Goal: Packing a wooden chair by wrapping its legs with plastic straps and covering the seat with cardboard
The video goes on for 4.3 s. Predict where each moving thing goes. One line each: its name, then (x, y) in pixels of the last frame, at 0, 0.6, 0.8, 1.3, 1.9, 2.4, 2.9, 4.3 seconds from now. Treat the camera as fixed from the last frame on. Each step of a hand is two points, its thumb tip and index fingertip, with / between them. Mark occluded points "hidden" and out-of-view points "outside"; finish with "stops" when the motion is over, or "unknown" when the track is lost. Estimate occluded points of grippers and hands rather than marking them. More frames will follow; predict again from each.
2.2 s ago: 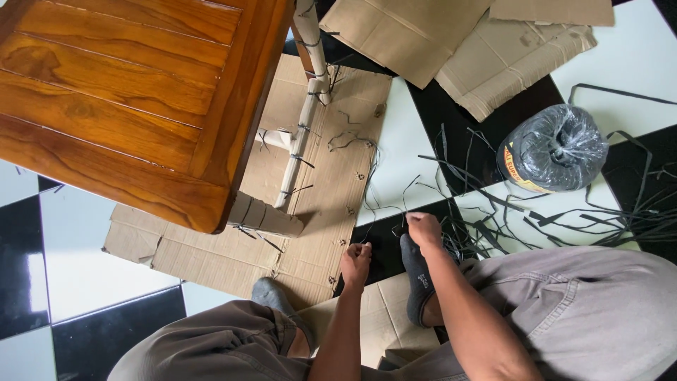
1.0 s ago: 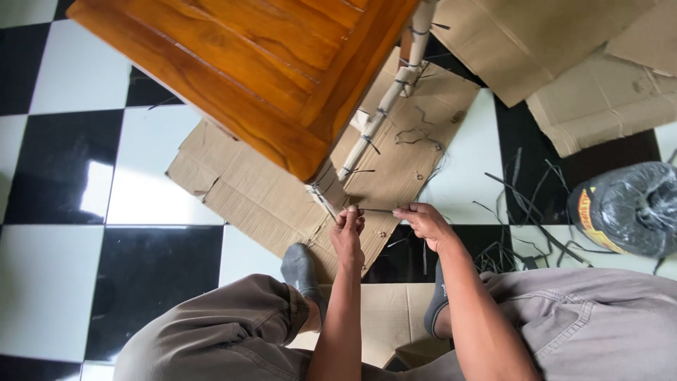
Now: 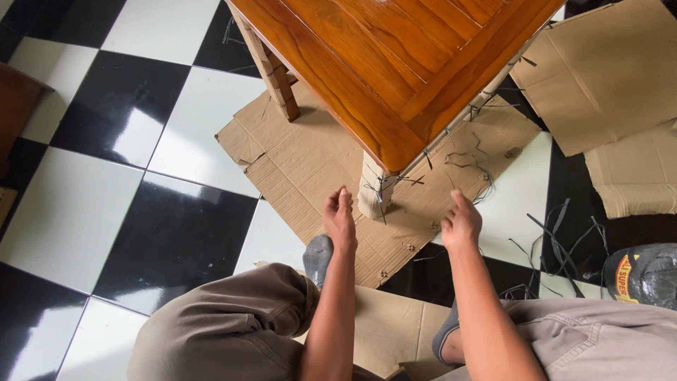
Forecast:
thin black plastic strap: (402, 206) (398, 196) (402, 200) (370, 193) (378, 209) (383, 212) stops
left hand: (345, 189)/(343, 188) (360, 166)/(365, 159) (360, 167)/(355, 148) (359, 188)/(357, 184) (364, 211)/(360, 214) (378, 212)/(378, 211) (388, 214)/(386, 216) (378, 219)/(374, 210)
right hand: (457, 189)/(461, 199) (396, 179)/(398, 178) (398, 180)/(399, 180) (397, 183)/(398, 187) (400, 207)/(398, 212) (392, 217)/(384, 216) (386, 226)/(384, 230) (383, 216)/(384, 215)

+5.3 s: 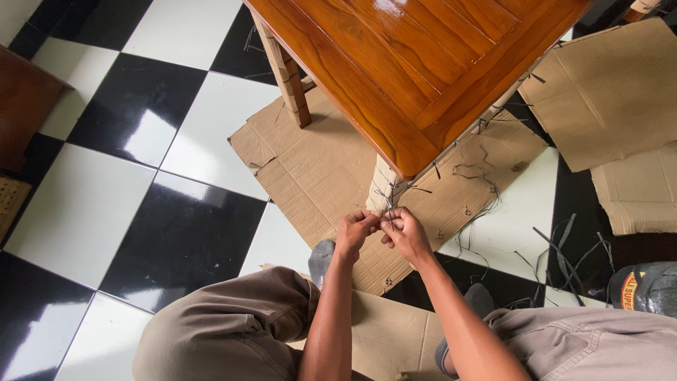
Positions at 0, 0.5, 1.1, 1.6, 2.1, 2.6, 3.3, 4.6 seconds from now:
left hand: (380, 214)/(379, 216) (375, 220)/(373, 223) (368, 208)/(376, 213) (371, 207)/(383, 210) (382, 223)/(380, 215) (372, 214)/(370, 213) (366, 209)/(368, 207) (386, 230)/(385, 229)

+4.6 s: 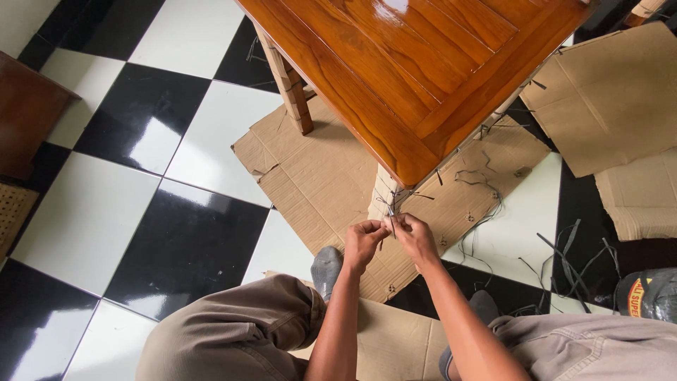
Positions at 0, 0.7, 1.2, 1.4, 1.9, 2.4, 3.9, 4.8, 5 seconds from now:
left hand: (391, 232)/(390, 231) (387, 238)/(380, 228) (373, 216)/(376, 220) (363, 210)/(380, 219) (379, 221)/(381, 223) (379, 223)/(383, 225) (384, 229)/(385, 224) (382, 226)/(384, 223) (380, 225)/(382, 223)

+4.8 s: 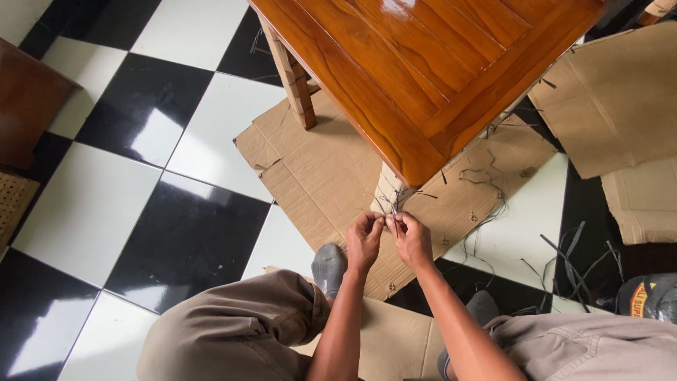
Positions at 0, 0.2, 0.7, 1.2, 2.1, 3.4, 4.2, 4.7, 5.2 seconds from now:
left hand: (380, 221)/(383, 218) (379, 220)/(381, 218) (377, 216)/(379, 217) (389, 222)/(389, 221) (359, 211)/(376, 218) (380, 219)/(379, 219) (380, 219)/(383, 221) (374, 216)/(378, 219) (368, 210)/(372, 211)

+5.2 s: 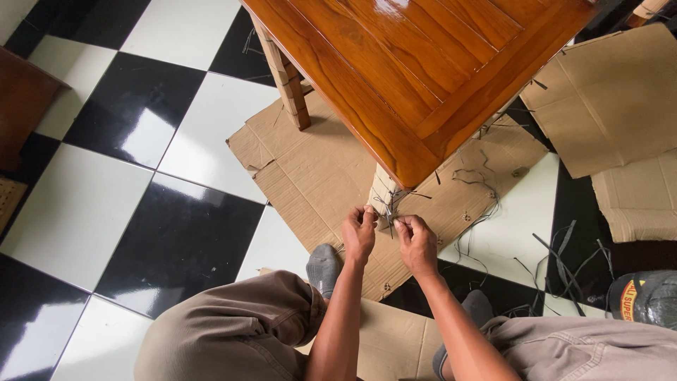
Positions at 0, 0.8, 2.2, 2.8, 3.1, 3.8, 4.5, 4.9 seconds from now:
thin black plastic strap: (385, 217) (385, 225) (375, 206) stops
thin black plastic strap: hidden hidden hidden hidden (494, 295) (502, 271) (457, 260) (433, 235)
left hand: (369, 210)/(373, 211) (366, 209)/(372, 213) (410, 279)/(408, 281) (410, 279)/(409, 283) (413, 278)/(413, 283) (430, 271)/(428, 273) (462, 258)/(461, 263) (441, 252)/(437, 258)
right hand: (396, 223)/(397, 224) (392, 239)/(393, 240) (472, 275)/(479, 275) (474, 283)/(476, 272) (496, 302)/(502, 299) (498, 275)/(501, 269) (455, 281)/(458, 274) (439, 266)/(437, 260)

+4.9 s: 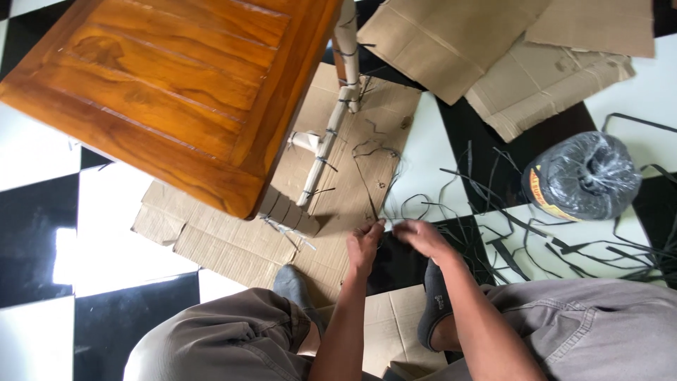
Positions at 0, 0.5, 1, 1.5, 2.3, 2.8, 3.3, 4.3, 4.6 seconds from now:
thin black plastic strap: (373, 210) (362, 225) (342, 214) (343, 224) (317, 215) (315, 219) (321, 225) stops
left hand: (384, 222)/(384, 229) (366, 230)/(365, 229) (297, 217)/(299, 209) (292, 199)/(301, 200) (288, 211)/(295, 209) (300, 225)/(300, 226) (317, 222)/(315, 221) (324, 227)/(321, 226) (328, 232)/(325, 226)
right hand: (393, 234)/(391, 228) (356, 209)/(358, 212) (341, 200)/(342, 201) (343, 211)/(342, 206) (343, 209)/(342, 205) (328, 209)/(330, 215) (323, 223)/(323, 223) (316, 221)/(317, 219) (316, 221)/(317, 222)

